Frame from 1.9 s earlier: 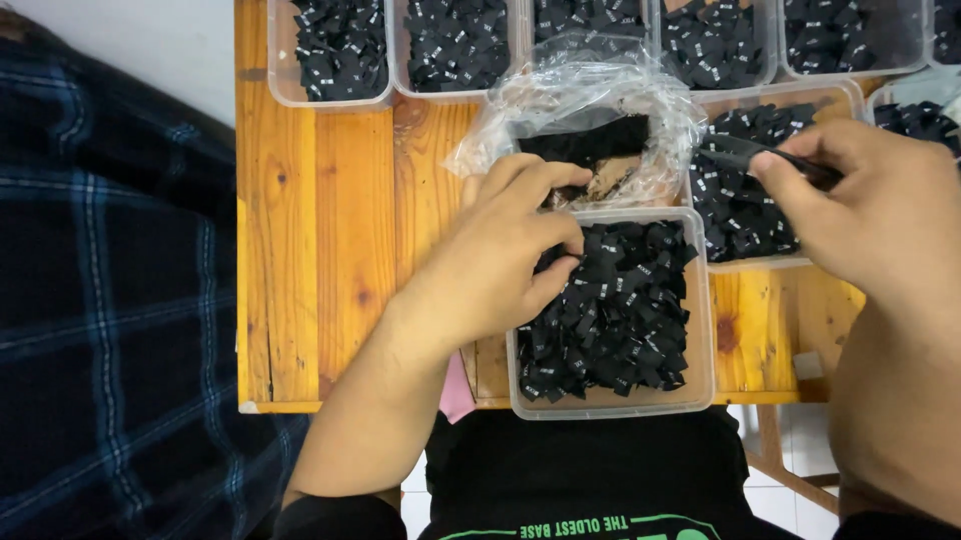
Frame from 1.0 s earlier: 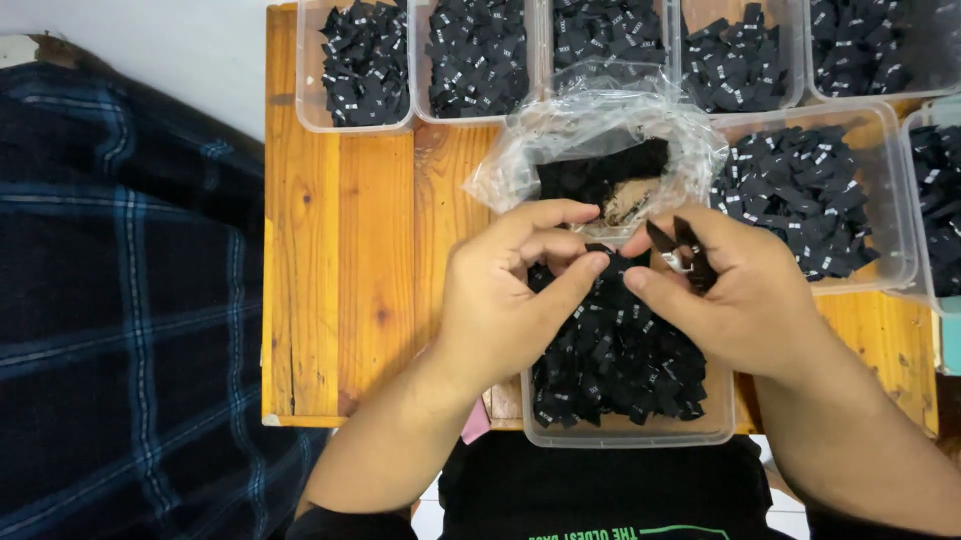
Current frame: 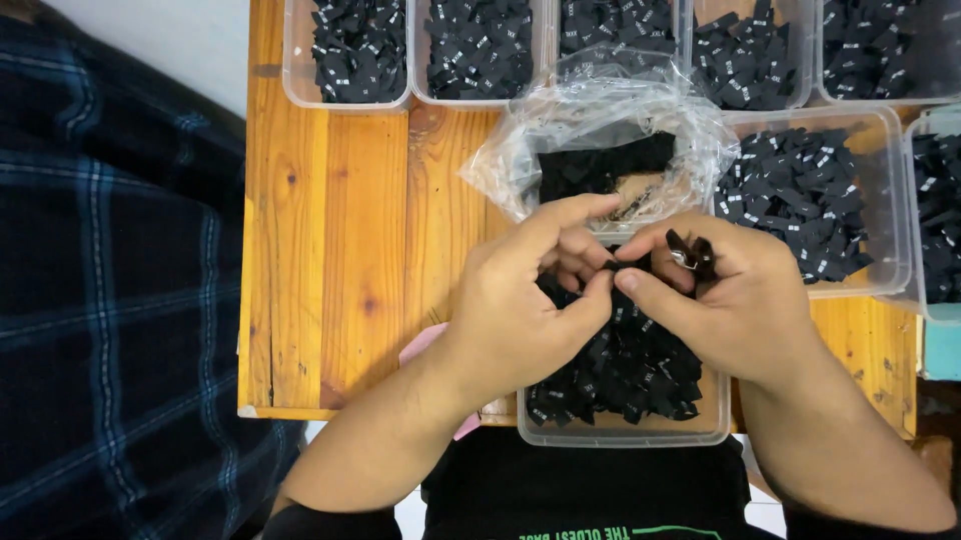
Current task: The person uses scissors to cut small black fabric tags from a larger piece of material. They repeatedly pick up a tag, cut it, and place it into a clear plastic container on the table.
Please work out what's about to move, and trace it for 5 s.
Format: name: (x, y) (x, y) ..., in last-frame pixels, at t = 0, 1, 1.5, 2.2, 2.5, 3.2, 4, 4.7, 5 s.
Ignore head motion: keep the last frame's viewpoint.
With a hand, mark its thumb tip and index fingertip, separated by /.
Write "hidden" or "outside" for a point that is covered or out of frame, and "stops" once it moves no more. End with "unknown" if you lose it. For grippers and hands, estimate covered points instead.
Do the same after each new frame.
black thread snips: (692, 258) (693, 241) (659, 252) (630, 260) (631, 261) (629, 264) stops
small black fabric tag: (614, 266) (599, 231) (594, 228) (606, 245) (612, 249) stops
left hand: (612, 273)/(616, 204) (595, 245)/(599, 222) (587, 241)/(596, 220) (603, 258)/(604, 251) (608, 260)/(612, 250) (607, 260)/(611, 257) stops
right hand: (625, 274)/(626, 256) (719, 252)/(636, 243) (670, 277)/(621, 259) (638, 282)/(623, 287) (640, 281)/(626, 288) (637, 287)/(635, 293) (637, 291)/(635, 294) (637, 293)/(630, 284) (637, 292)/(621, 285)

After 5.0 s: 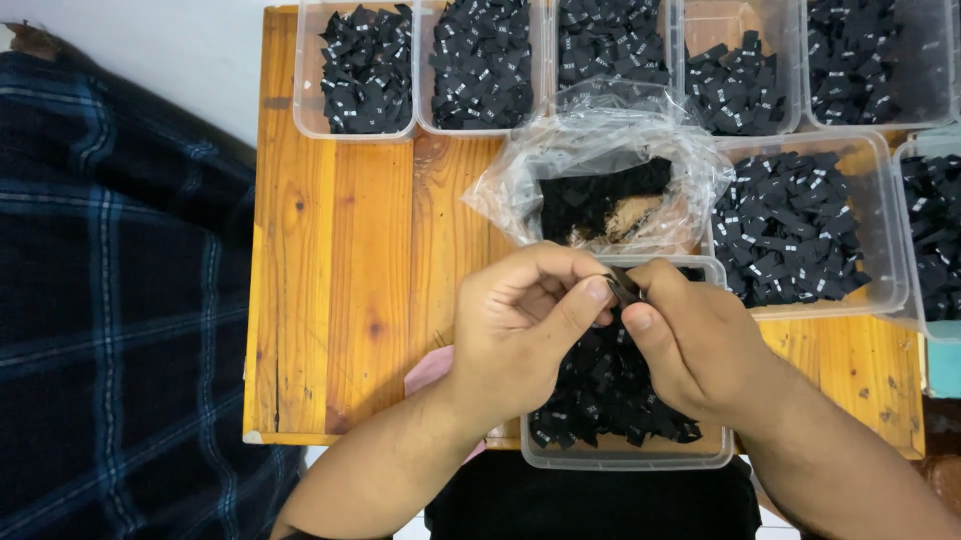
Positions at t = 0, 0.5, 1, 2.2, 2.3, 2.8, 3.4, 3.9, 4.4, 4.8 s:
black thread snips: (625, 288) (624, 289) (625, 291) (624, 291) (623, 289) (621, 289) (618, 285) (617, 266) (615, 274) (614, 277)
left hand: (604, 284)/(607, 284) (604, 284)/(606, 284) (605, 286)/(610, 283) (606, 286)/(608, 290) (605, 286)/(607, 290) (605, 286)/(608, 290) (603, 283)/(604, 290) (597, 271)/(596, 271) (593, 268)/(595, 266) (598, 279)/(599, 276)
right hand: (635, 313)/(620, 306) (634, 314)/(625, 308) (635, 314)/(623, 307) (633, 312)/(629, 312) (635, 313)/(631, 312) (632, 313)/(629, 311) (629, 309)/(644, 319) (633, 282)/(651, 319) (628, 297)/(641, 312) (626, 301)/(635, 313)

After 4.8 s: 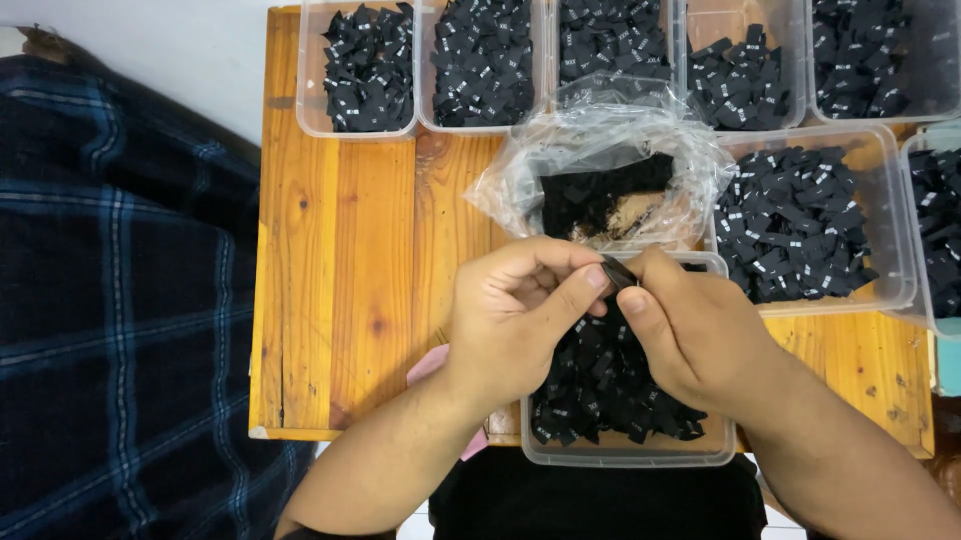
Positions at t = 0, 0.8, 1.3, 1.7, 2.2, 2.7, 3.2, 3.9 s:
black thread snips: (619, 274) (660, 246) (653, 242) (655, 243) (657, 247) (726, 259) (723, 249) (709, 239)
small black fabric tag: (602, 267) (588, 237) (576, 225) (570, 222) (577, 238) (628, 227) (652, 232) (617, 251)
left hand: (602, 276)/(602, 272) (580, 253)/(585, 230) (572, 243)/(568, 215) (567, 239)/(563, 211) (586, 254)/(580, 225) (586, 285)/(625, 223) (619, 301)/(654, 242) (605, 261)/(602, 246)
right hand: (631, 298)/(640, 310) (651, 266)/(655, 228) (646, 257)/(643, 185) (643, 262)/(652, 224) (641, 263)/(660, 182) (672, 258)/(683, 208) (658, 263)/(663, 264) (658, 262)/(646, 247)

